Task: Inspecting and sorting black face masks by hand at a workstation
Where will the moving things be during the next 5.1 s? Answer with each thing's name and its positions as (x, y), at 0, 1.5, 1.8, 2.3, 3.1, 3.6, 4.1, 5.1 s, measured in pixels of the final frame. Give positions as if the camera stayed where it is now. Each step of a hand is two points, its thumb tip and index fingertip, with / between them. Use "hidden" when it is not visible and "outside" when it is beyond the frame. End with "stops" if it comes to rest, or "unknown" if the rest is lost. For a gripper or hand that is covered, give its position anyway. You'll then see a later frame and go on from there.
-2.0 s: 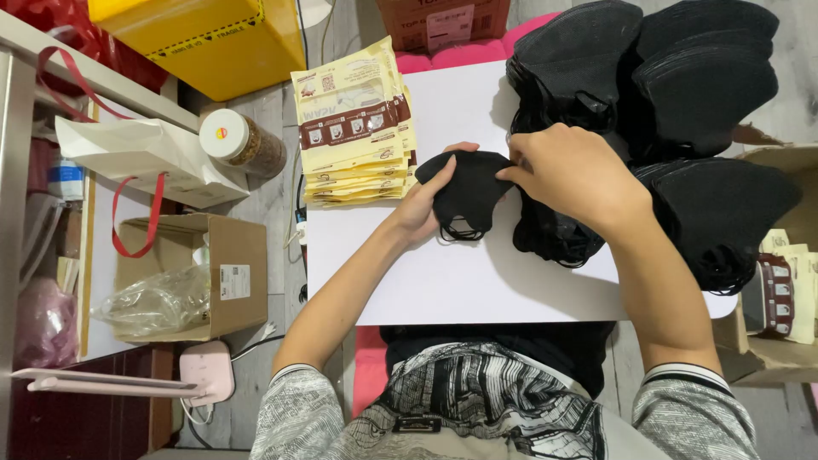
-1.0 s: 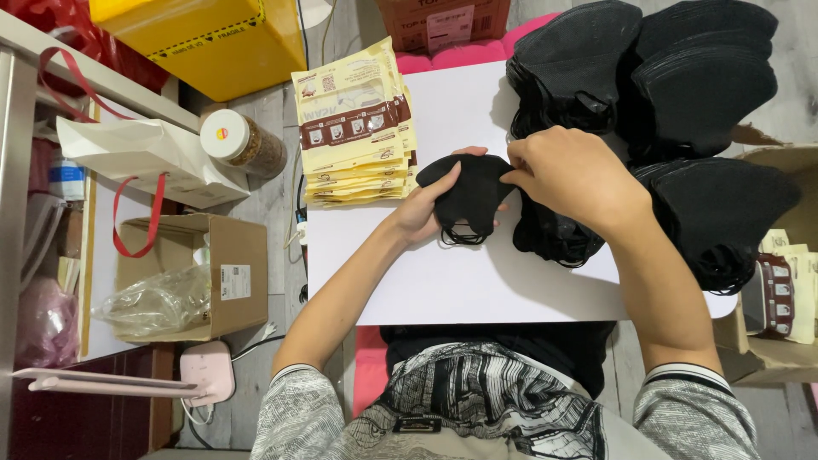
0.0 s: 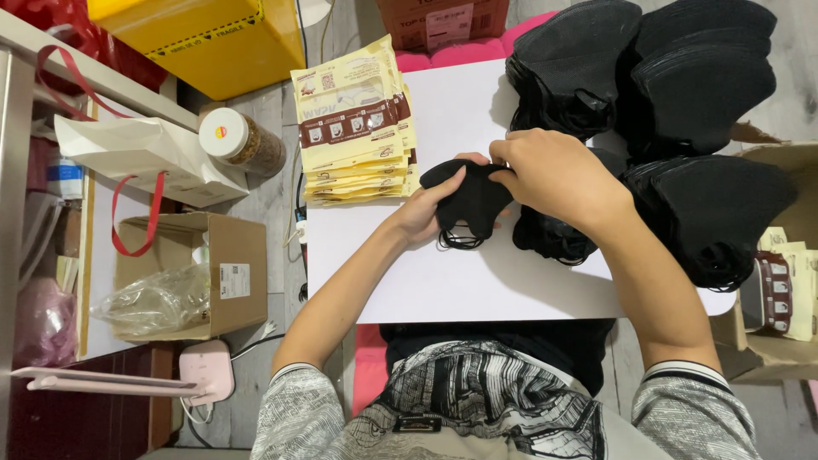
small stack of black face masks: (469, 197) (461, 177) stops
black face mask: hidden (550, 195) (550, 195) (550, 195) (550, 195) (550, 195) (552, 192) (559, 163)
left hand: (467, 173)/(492, 167) (448, 148)/(466, 137) (448, 148)/(468, 139) (447, 148)/(467, 139) (448, 147)/(468, 139) (449, 147)/(470, 139) (446, 150)/(461, 146) (447, 152)/(466, 148)
right hand: (502, 175)/(502, 169) (555, 161)/(545, 157) (560, 153)/(547, 153) (556, 150)/(548, 157) (555, 151)/(547, 157) (555, 160)/(554, 155) (564, 160)/(560, 161) (554, 113)/(574, 111)

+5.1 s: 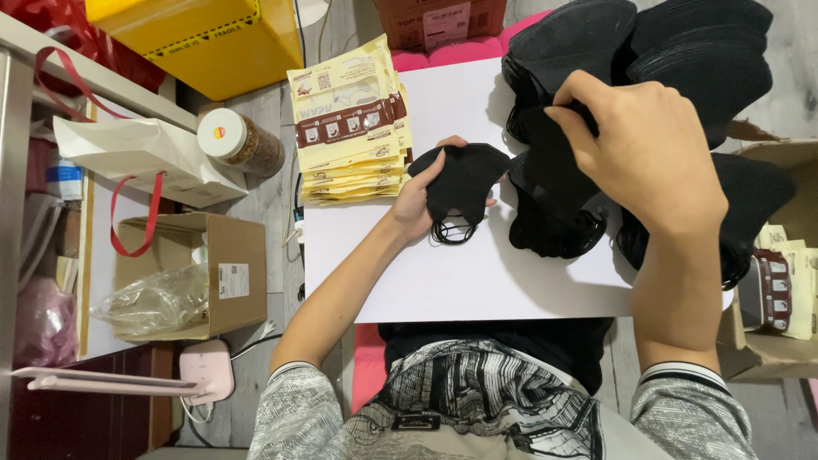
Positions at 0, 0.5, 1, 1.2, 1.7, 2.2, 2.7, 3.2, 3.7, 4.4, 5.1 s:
small stack of black face masks: (460, 180) (447, 183) (450, 175) (450, 177) (457, 198) (460, 200) (458, 197) (461, 194) (463, 198) (459, 191) (462, 190)
black face mask: (557, 162) (497, 176) (465, 225) (460, 246) (467, 208) hidden hidden hidden hidden hidden hidden
left hand: (445, 152)/(465, 147) (444, 150)/(461, 144) (436, 144)/(466, 147) (432, 150)/(467, 148) (439, 154)/(478, 160) (438, 152)/(479, 152) (460, 164)/(482, 157) (463, 175)/(479, 153) (472, 180)/(484, 157) (454, 161)/(477, 150) (455, 163)/(474, 150)
right hand: (552, 112)/(573, 109) (500, 128)/(530, 135) (476, 202)/(475, 196) (475, 220)/(468, 217) (481, 193)/(480, 184) (489, 184)/(498, 177) (484, 174)/(494, 167) (480, 167)/(500, 148) (479, 175)/(498, 158) (488, 167)/(508, 159) (512, 163)/(518, 172)

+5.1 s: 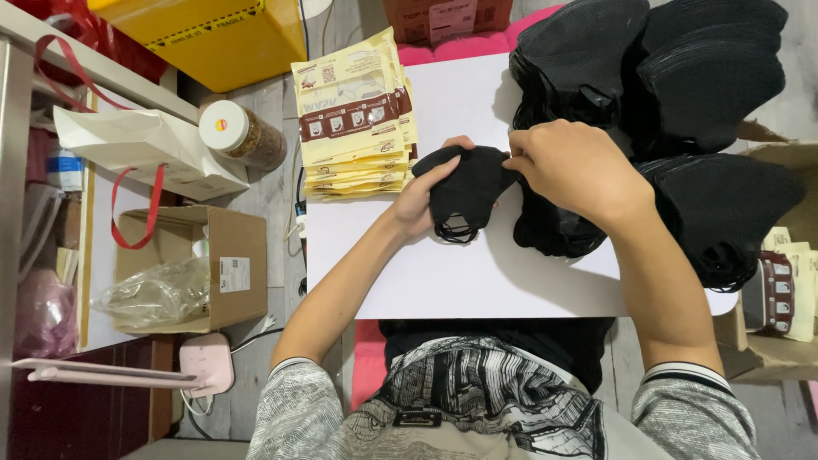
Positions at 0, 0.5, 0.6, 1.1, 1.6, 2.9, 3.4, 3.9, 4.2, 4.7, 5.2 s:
small stack of black face masks: (467, 187) (469, 187) (469, 187) (471, 190) (469, 193) (473, 163) (473, 162) (473, 161) (471, 153) (467, 147) (464, 146)
left hand: (461, 160)/(480, 147) (460, 160)/(477, 146) (461, 162)/(477, 147) (461, 164)/(476, 153) (455, 165)/(469, 166) (483, 188)/(500, 171) (484, 185)/(509, 183) (483, 178)/(507, 178) (478, 170)/(499, 165) (475, 166)/(493, 157) (474, 164)/(489, 156)
right hand: (518, 160)/(524, 169) (521, 170)/(524, 171) (522, 170)/(526, 174) (519, 171)/(527, 173) (512, 177)/(517, 169) (518, 151)/(526, 140) (521, 147)/(527, 136) (523, 144)/(527, 135) (534, 137)/(543, 135) (557, 161)/(554, 144) (561, 162)/(553, 137)

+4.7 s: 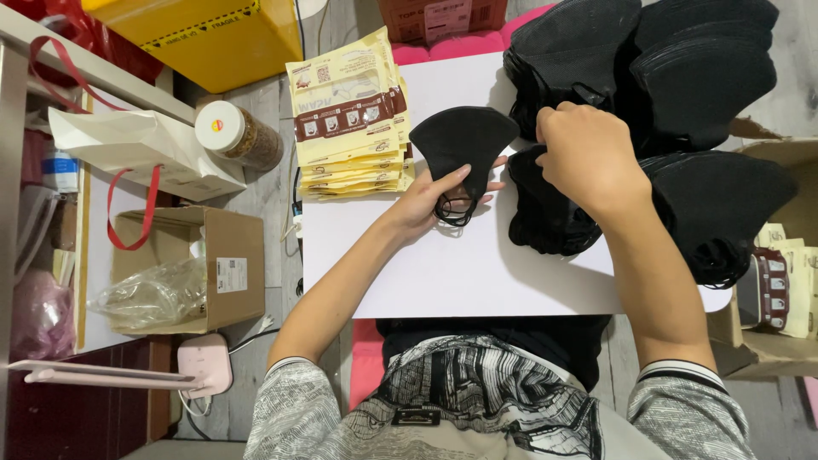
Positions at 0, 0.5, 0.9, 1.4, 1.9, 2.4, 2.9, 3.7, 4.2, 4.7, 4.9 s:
right hand: (552, 160)/(549, 143) (557, 161)/(548, 136) (561, 156)/(547, 133) (559, 147)/(542, 132) (558, 141)/(551, 141) (561, 143)/(557, 138) (569, 146)/(562, 145) (564, 155)/(564, 155) (555, 160)/(555, 153) (544, 160)/(541, 152) (545, 150)/(538, 147)

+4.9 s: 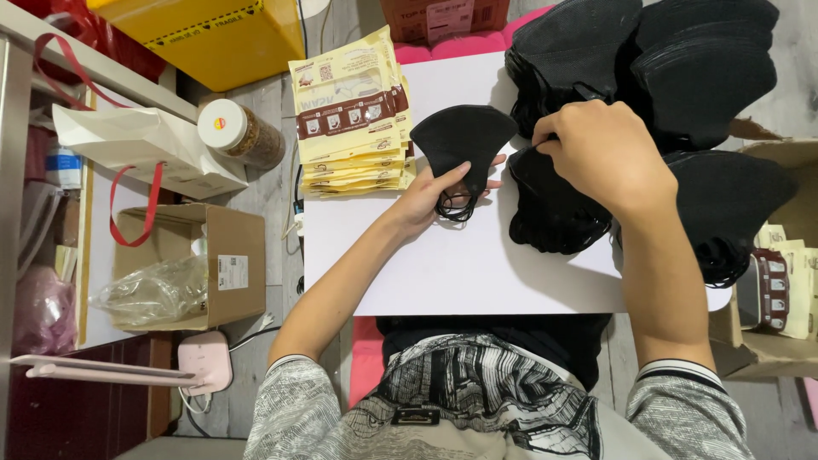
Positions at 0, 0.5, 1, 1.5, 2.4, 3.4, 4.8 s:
small stack of black face masks: (463, 146) (463, 146) (458, 146) (450, 145) (447, 137) (449, 136) (466, 162)
black face mask: (552, 187) (548, 166) (527, 163) (518, 164) (503, 172) (490, 185) (470, 169)
left hand: (474, 160)/(489, 156) (473, 165)/(492, 155) (470, 165)/(486, 172) (469, 166)/(480, 171) (464, 166)/(469, 156) (465, 169)/(470, 156) (476, 189)/(482, 192)
right hand: (546, 148)/(540, 145) (543, 124)/(536, 132) (521, 103)/(559, 121) (541, 117)/(542, 117) (513, 126)/(517, 132) (517, 151)/(486, 144) (493, 142)/(502, 135)

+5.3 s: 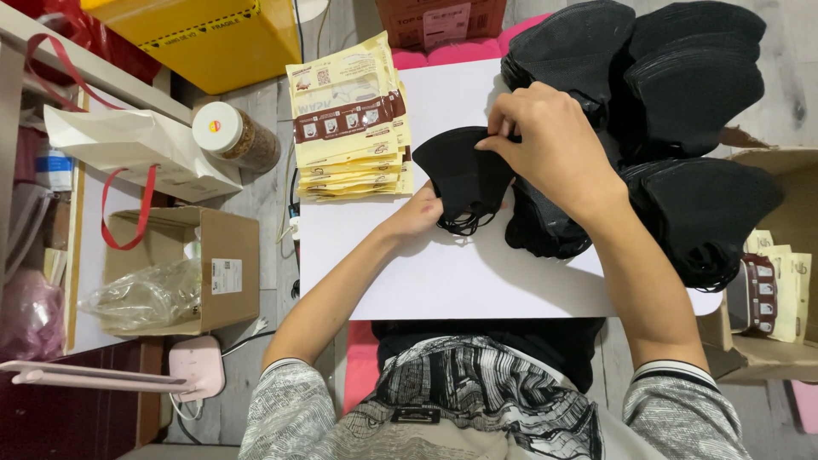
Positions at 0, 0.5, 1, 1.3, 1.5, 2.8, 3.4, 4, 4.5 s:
left hand: (464, 201)/(477, 194) (469, 200)/(476, 178) (407, 159)/(479, 163) (471, 201)/(481, 171) (471, 197)/(487, 173) (480, 196)/(488, 173) (479, 191)/(488, 175) (481, 177)/(495, 175) (477, 180)/(495, 178)
right hand: (482, 148)/(502, 137) (489, 147)/(498, 142) (490, 146)/(500, 140) (491, 143)/(501, 139) (494, 142)/(504, 138) (518, 155)/(520, 132) (524, 152)/(524, 131) (525, 156)/(530, 134) (528, 152)/(529, 138)

